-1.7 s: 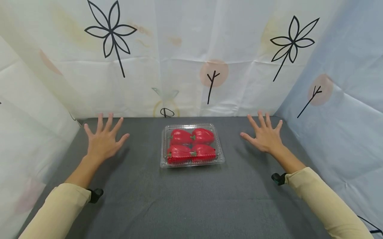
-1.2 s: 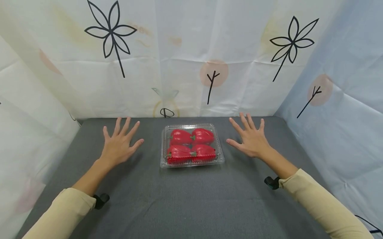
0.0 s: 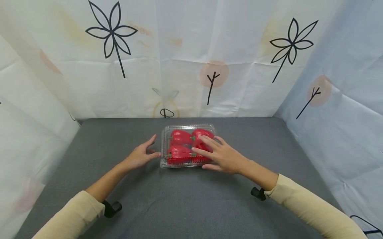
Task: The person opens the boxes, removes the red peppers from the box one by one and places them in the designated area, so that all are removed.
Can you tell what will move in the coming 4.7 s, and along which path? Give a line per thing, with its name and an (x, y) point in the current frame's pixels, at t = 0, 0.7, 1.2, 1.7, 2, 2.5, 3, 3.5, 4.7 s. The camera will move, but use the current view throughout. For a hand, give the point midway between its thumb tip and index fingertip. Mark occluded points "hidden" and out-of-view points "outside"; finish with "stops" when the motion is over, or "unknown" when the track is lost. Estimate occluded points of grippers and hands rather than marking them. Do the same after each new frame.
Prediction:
left hand: (157, 144) (159, 150) (160, 150) (159, 150) (160, 152) stops
right hand: (198, 160) (188, 168) (180, 169) (175, 168) (173, 168) stops

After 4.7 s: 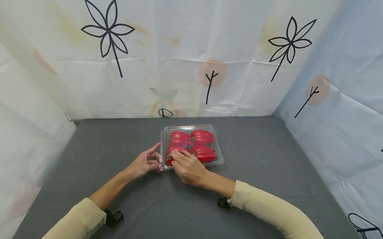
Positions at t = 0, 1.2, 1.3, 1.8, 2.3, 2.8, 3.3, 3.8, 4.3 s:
right hand: (172, 167) (173, 162) (176, 160) (198, 149) (205, 148) (208, 148) (211, 148) (215, 150) (215, 145)

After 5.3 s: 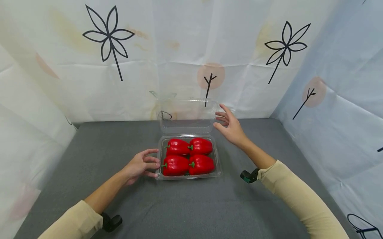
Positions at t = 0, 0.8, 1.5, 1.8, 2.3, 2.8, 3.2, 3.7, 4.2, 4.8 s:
clear plastic clamshell box: (189, 152) (189, 158) stops
red bell pepper: (202, 165) (202, 165) (202, 165) (202, 165) (202, 165) (202, 165) (202, 165) (202, 165) (202, 165) (202, 172)
right hand: (217, 113) (211, 120) (211, 126) (211, 130) (215, 138) (214, 154) (208, 165) (204, 168) (201, 174) (200, 174)

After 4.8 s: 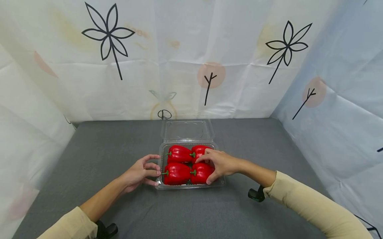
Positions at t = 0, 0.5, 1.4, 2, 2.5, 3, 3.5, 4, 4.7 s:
red bell pepper: (203, 173) (203, 173) (204, 172) (205, 172) (205, 171) (204, 170) (210, 154) (225, 141) (242, 133)
right hand: (200, 174) (200, 174) (201, 172) (202, 171) (202, 168) (201, 162) (210, 150) (226, 136) (244, 129)

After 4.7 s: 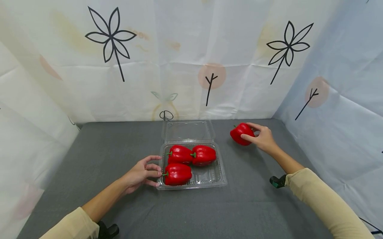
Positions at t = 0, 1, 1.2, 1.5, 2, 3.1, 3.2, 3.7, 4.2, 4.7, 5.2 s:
red bell pepper: (243, 134) (250, 136) stops
right hand: (245, 129) (253, 131) (253, 131) (250, 129) (223, 136) (201, 156) (202, 156) (202, 155) stops

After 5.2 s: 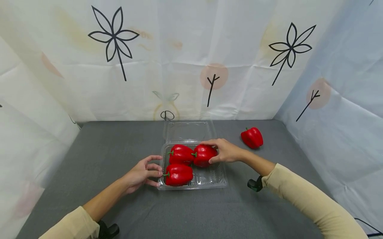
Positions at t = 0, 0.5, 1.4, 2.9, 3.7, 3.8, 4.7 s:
red bell pepper: (205, 155) (208, 151) (231, 134) (232, 140) stops
right hand: (204, 153) (206, 149) (233, 131) (232, 136) (197, 152) (193, 156) (179, 174)

